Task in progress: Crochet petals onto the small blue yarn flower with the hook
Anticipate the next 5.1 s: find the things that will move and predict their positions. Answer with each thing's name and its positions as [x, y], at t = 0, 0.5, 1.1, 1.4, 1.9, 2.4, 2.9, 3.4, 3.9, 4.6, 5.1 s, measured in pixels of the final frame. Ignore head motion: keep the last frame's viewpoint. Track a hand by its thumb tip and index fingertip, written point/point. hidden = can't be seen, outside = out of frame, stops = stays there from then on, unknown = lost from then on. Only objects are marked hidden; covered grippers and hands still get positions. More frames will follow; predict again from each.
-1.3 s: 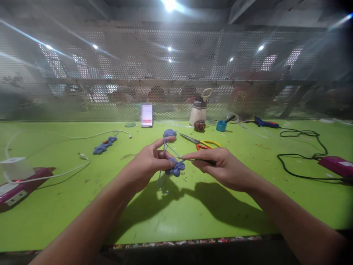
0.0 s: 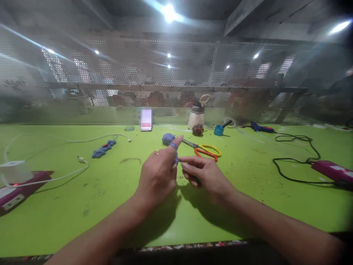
small blue crocheted yarn flower: [176, 160] [176, 163] [170, 164] [173, 167] [173, 169] [173, 173] [173, 172] [173, 174] [173, 176] [176, 166] [174, 166]
crochet hook: [190, 174] [191, 163] [188, 165] [185, 163] [185, 163] [184, 168] [184, 169] [184, 169] [184, 170] [188, 159] [194, 158]
left hand: [177, 162]/[178, 138] [181, 161]/[168, 137] [174, 161]/[177, 148] [177, 168]/[182, 154] [175, 170]/[168, 168] [176, 173]/[170, 138] [176, 171]/[173, 140] [181, 171]/[173, 141] [178, 174]/[175, 141] [182, 161]/[171, 138] [181, 162]/[172, 137]
right hand: [180, 164]/[176, 161] [186, 164]/[177, 161] [183, 169]/[174, 164] [183, 166]/[175, 161] [183, 167]/[175, 160] [182, 169]/[173, 160] [181, 169]/[173, 163] [181, 169]/[173, 164] [180, 172]/[173, 169] [186, 162]/[179, 155] [193, 160]/[183, 158]

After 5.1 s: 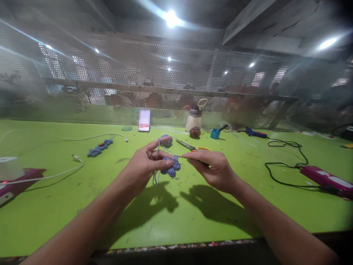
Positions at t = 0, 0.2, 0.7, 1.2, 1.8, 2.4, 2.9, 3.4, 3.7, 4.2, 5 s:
crochet hook: [191, 159] [191, 159] [190, 161] [185, 162] [186, 163] [184, 161] [190, 170] [187, 162] [187, 161] [186, 160] [190, 166]
left hand: [178, 162]/[170, 139] [177, 162]/[170, 139] [175, 160]/[172, 142] [177, 164]/[177, 148] [180, 168]/[179, 147] [178, 160]/[177, 145] [177, 164]/[184, 149] [180, 166]/[180, 143] [178, 167]/[180, 146] [174, 163]/[178, 150] [175, 167]/[180, 158]
right hand: [190, 161]/[181, 159] [191, 161]/[182, 160] [191, 163]/[182, 162] [186, 165]/[180, 162] [183, 164]/[175, 153] [184, 165]/[176, 155] [182, 165]/[175, 157] [185, 160]/[178, 149] [186, 162]/[177, 152] [187, 164]/[177, 157] [190, 169]/[175, 166]

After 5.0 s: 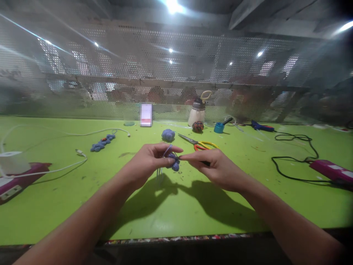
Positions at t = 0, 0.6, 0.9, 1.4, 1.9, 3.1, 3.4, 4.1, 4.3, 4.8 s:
small blue crocheted yarn flower: [174, 162] [178, 155] [172, 156] [170, 161] [172, 161] [173, 162] [173, 162] [174, 160] [172, 160] [173, 163]
crochet hook: [192, 160] [188, 158] [188, 156] [190, 161] [185, 158] stops
left hand: [178, 161]/[182, 152] [183, 154]/[180, 140] [176, 155]/[176, 144] [173, 160]/[171, 151] [176, 163]/[181, 146] [176, 164]/[181, 145] [175, 163]/[181, 143] [174, 160]/[183, 150] [178, 149]/[181, 151] [181, 160]/[181, 147]
right hand: [193, 163]/[178, 160] [184, 157]/[178, 150] [191, 160]/[177, 152] [188, 166]/[174, 160] [185, 161]/[176, 155] stops

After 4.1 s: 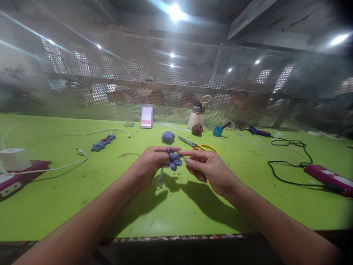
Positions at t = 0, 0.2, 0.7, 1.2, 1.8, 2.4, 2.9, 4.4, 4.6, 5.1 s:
small blue crocheted yarn flower: [174, 160] [172, 160] [173, 164] [173, 166] [172, 168] [175, 159] [179, 162] [175, 162] [176, 163] [178, 166]
crochet hook: [186, 159] [186, 159] [186, 159] [184, 161] [185, 162] [193, 167] [188, 155] [193, 157] [189, 155] [189, 157]
left hand: [175, 160]/[183, 151] [179, 150]/[181, 152] [181, 161]/[181, 148] [180, 166]/[182, 151] [179, 169]/[179, 147] [180, 159]/[188, 149] [184, 157]/[182, 138] [181, 159]/[178, 134] [183, 159]/[182, 137] [186, 163]/[176, 131]
right hand: [184, 162]/[176, 154] [184, 161]/[176, 154] [184, 162]/[176, 155] [183, 163]/[175, 154] [183, 167]/[174, 161] [184, 159]/[179, 154] [187, 157]/[182, 149] [193, 161]/[187, 158] [191, 159]/[186, 157] [188, 159]/[177, 151]

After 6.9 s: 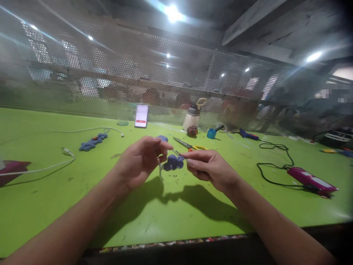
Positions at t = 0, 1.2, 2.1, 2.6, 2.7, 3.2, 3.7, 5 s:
small blue crocheted yarn flower: [174, 163] [173, 166] [175, 165] [174, 167] [173, 169] [172, 172] [171, 163] [164, 162]
crochet hook: [185, 158] [184, 162] [186, 155] [189, 161] [189, 163] [191, 166] [188, 164] [186, 165]
left hand: [163, 139]/[168, 148] [174, 166]/[182, 139] [179, 160]/[178, 143] [178, 163]/[181, 149] [177, 164]/[182, 151] [177, 165]/[181, 155] [175, 161]/[179, 155] [169, 159]/[170, 155]
right hand: [187, 162]/[180, 157] [183, 164]/[176, 160] [187, 160]/[180, 151] [192, 166]/[181, 162] [193, 168]/[182, 165] [191, 167]/[178, 168] [188, 166]/[174, 162] [185, 167]/[172, 162]

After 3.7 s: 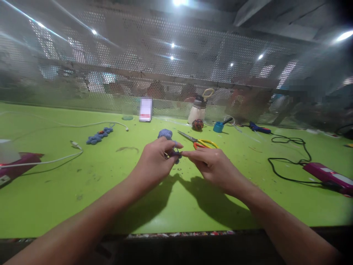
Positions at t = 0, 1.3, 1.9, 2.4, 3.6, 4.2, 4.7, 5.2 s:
small blue crocheted yarn flower: [174, 156] [167, 155] [173, 156] [173, 158] hidden [176, 153] stops
crochet hook: [193, 158] [191, 159] [186, 154] [186, 152] hidden [195, 150] stops
left hand: [179, 154]/[183, 148] [173, 152]/[174, 148] [177, 156]/[178, 134] [178, 157]/[182, 142] [182, 151]/[188, 140] [183, 147]/[181, 132] [181, 147]/[179, 134] [180, 149]/[175, 146]
right hand: [192, 160]/[178, 156] [189, 160]/[176, 156] [187, 158]/[178, 150] [187, 157]/[179, 150] [184, 153]/[179, 148] [192, 152]/[186, 142] [196, 151]/[188, 148] [195, 154]/[188, 151]

